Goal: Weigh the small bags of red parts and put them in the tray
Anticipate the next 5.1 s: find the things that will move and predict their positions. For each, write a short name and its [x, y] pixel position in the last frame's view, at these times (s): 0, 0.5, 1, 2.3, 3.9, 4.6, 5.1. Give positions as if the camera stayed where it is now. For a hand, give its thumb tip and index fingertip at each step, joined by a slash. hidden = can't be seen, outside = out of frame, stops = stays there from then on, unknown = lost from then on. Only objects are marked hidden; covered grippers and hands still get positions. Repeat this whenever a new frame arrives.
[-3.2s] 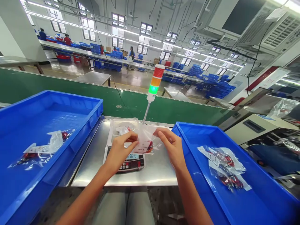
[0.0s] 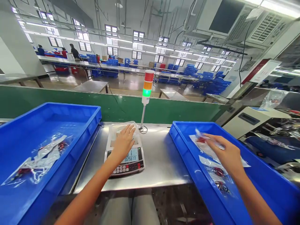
clear bag of red parts: [123, 132] [65, 123] hidden [60, 146] hidden hidden hidden
clear bag of red parts: [204, 139] [122, 135] [126, 132] [123, 127] hidden hidden hidden
clear bag of red parts: hidden hidden hidden [180, 130] [125, 134] [75, 126] hidden
clear bag of red parts: hidden hidden hidden hidden [219, 174] [123, 130] [123, 135]
left hand: [133, 137]/[135, 132] [57, 117]/[59, 115] [99, 150]/[100, 148] [118, 125]/[119, 125] [122, 140]/[124, 138] [66, 122]/[62, 123] unknown
right hand: [205, 141]/[201, 137] [127, 134]/[120, 132] [200, 155]/[200, 151] [188, 128]/[186, 129] [219, 180]/[212, 173] [134, 133]/[124, 128] [174, 130]/[172, 126]

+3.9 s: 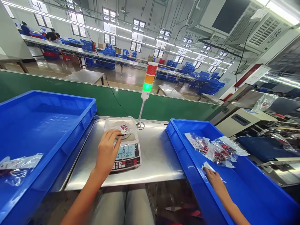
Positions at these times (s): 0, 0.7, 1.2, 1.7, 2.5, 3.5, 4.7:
clear bag of red parts: [123, 129] [67, 119] hidden hidden hidden hidden hidden
clear bag of red parts: [209, 170] [121, 126] [120, 130] [120, 130] [123, 129] [26, 147] [26, 147]
clear bag of red parts: hidden hidden hidden hidden [183, 127] [120, 128] [78, 115]
left hand: [120, 136]/[122, 134] [55, 114]/[50, 115] unknown
right hand: [209, 175]/[203, 169] [132, 129]/[122, 123] [172, 128]/[170, 123] [191, 145]/[195, 145] [188, 134]/[185, 133] [192, 150]/[194, 146] [140, 117]/[137, 119]

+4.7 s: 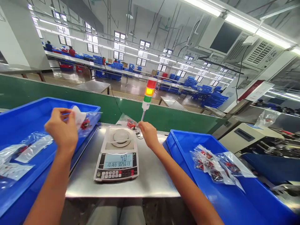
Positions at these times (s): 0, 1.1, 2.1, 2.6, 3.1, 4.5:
clear bag of red parts: [83, 121] [51, 146] [51, 146] hidden hidden hidden
clear bag of red parts: [128, 122] [121, 138] [96, 120] [53, 142] [53, 142] hidden
clear bag of red parts: hidden [198, 163] [130, 130] [120, 134] stops
clear bag of red parts: hidden hidden hidden hidden [196, 163] [120, 139]
left hand: [73, 112]/[70, 109] [82, 160]/[84, 157] [84, 116]/[85, 116] [61, 139]/[62, 137] [88, 148]/[90, 146] [45, 125]/[45, 126]
right hand: [139, 125]/[137, 128] [195, 163]/[197, 161] [138, 132]/[136, 131] [173, 138]/[171, 135] [195, 162]/[196, 162] [143, 140]/[140, 137]

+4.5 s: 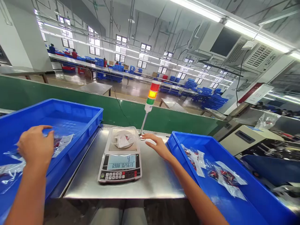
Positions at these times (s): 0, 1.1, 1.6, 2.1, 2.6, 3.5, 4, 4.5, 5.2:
clear bag of red parts: [124, 140] [124, 139] [91, 123] [56, 145] [56, 145] [56, 145] hidden hidden hidden
clear bag of red parts: [197, 161] [209, 160] [134, 127] [123, 138] [123, 138] [106, 130] [44, 149] stops
clear bag of red parts: hidden [188, 152] [188, 152] [188, 152] [187, 151] [132, 130] [122, 139] [122, 139] [125, 136]
clear bag of red parts: hidden hidden [192, 154] [192, 154] [192, 154] [192, 154] [192, 154] [191, 151] [184, 138]
left hand: [53, 127]/[52, 127] [121, 146]/[124, 143] [78, 114]/[77, 113] [71, 149]/[73, 148] [88, 171]/[89, 170] [95, 120]/[97, 120] [71, 142]/[75, 141] [89, 161]/[90, 160] [120, 135]/[121, 136]
right hand: [146, 141]/[143, 139] [205, 162]/[211, 162] [140, 136]/[136, 128] [176, 141]/[173, 137] [188, 162]/[186, 158] [141, 130]/[139, 131] [176, 141]/[175, 138] [187, 156]/[186, 153] [188, 143]/[189, 143]

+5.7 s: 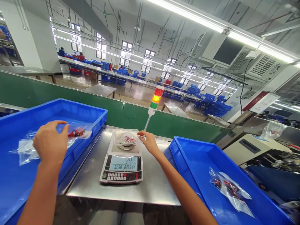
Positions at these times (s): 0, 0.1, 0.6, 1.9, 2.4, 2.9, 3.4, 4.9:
clear bag of red parts: [78, 133] [67, 142] [67, 142] [67, 142] [67, 142] [67, 142] hidden hidden
clear bag of red parts: [127, 139] [127, 140] [127, 140] [127, 140] [125, 136] [103, 140] [64, 146] hidden
clear bag of red parts: [227, 186] [227, 186] [225, 182] [161, 160] [166, 160] [133, 137] [126, 139] [132, 142]
clear bag of red parts: hidden hidden hidden [162, 164] [162, 166] [162, 166] [160, 164] [161, 137]
clear bag of red parts: hidden hidden hidden [164, 166] [172, 166] stops
left hand: [68, 123]/[66, 123] [69, 130]/[69, 130] [93, 166]/[93, 165] [118, 152]/[120, 147] [133, 145]/[136, 143] unknown
right hand: [141, 137]/[138, 136] [152, 137]/[149, 136] [213, 173]/[220, 174] [161, 164]/[160, 158] [173, 156]/[169, 155] [145, 137]/[141, 135] [156, 155]/[157, 150] [162, 136]/[164, 138]

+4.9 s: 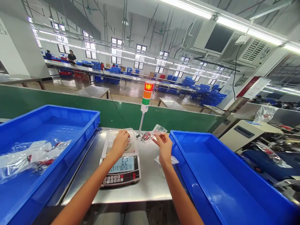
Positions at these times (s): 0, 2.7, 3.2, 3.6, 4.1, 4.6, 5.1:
clear bag of red parts: [167, 160] [167, 160] [167, 160] [167, 160] [121, 138] [76, 118] [55, 148]
clear bag of red parts: hidden [215, 163] [196, 158] [159, 148] [161, 149] [119, 139] [119, 140]
clear bag of red parts: hidden hidden [199, 160] [161, 151] [147, 161] stops
right hand: [155, 133]/[157, 135] [214, 164]/[230, 161] [198, 160]/[197, 157] [159, 153]/[158, 146] [161, 154]/[158, 146] [128, 138]/[121, 137] [148, 165]/[146, 157]

